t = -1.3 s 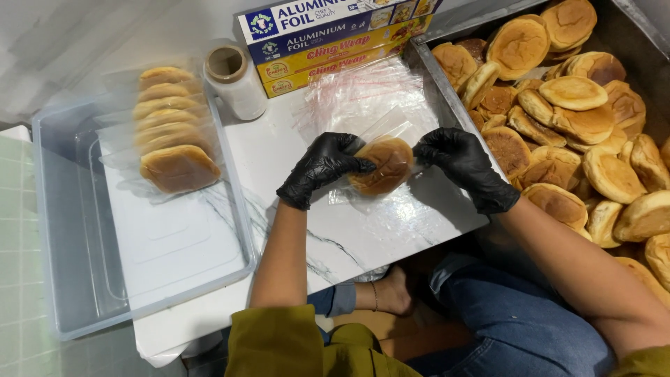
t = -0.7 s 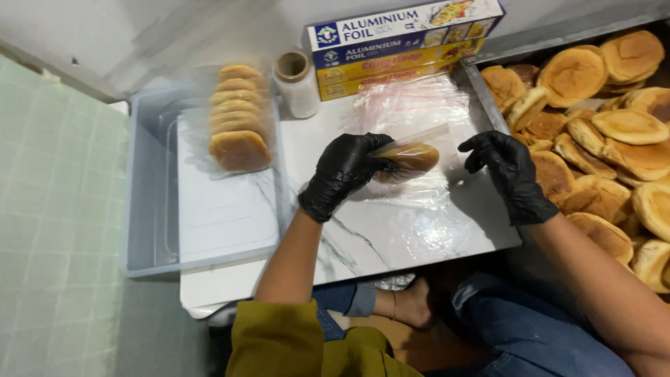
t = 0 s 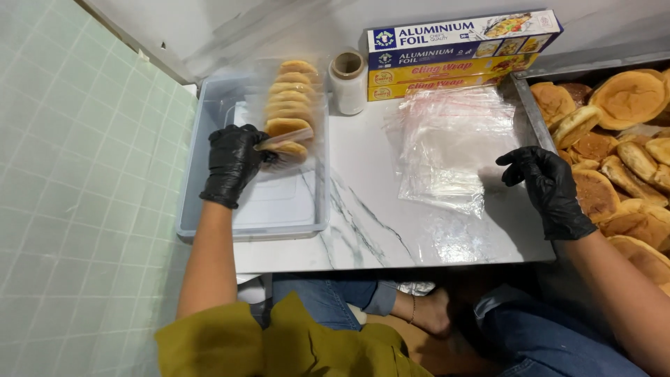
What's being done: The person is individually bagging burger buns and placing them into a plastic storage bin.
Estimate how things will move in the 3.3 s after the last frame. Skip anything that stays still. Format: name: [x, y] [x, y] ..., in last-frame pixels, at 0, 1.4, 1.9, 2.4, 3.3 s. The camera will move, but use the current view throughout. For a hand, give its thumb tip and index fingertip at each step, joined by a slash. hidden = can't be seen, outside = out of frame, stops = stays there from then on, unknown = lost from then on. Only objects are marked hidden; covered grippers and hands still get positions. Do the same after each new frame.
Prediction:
left hand: [273, 149]/[268, 146] [282, 148]/[267, 129] [274, 157]/[265, 156] [289, 180]/[285, 174] [427, 163]/[431, 151]
right hand: [524, 151]/[503, 160] [507, 158]/[489, 171] [506, 159]/[488, 174] [503, 163]/[486, 174] [497, 169]/[485, 181]

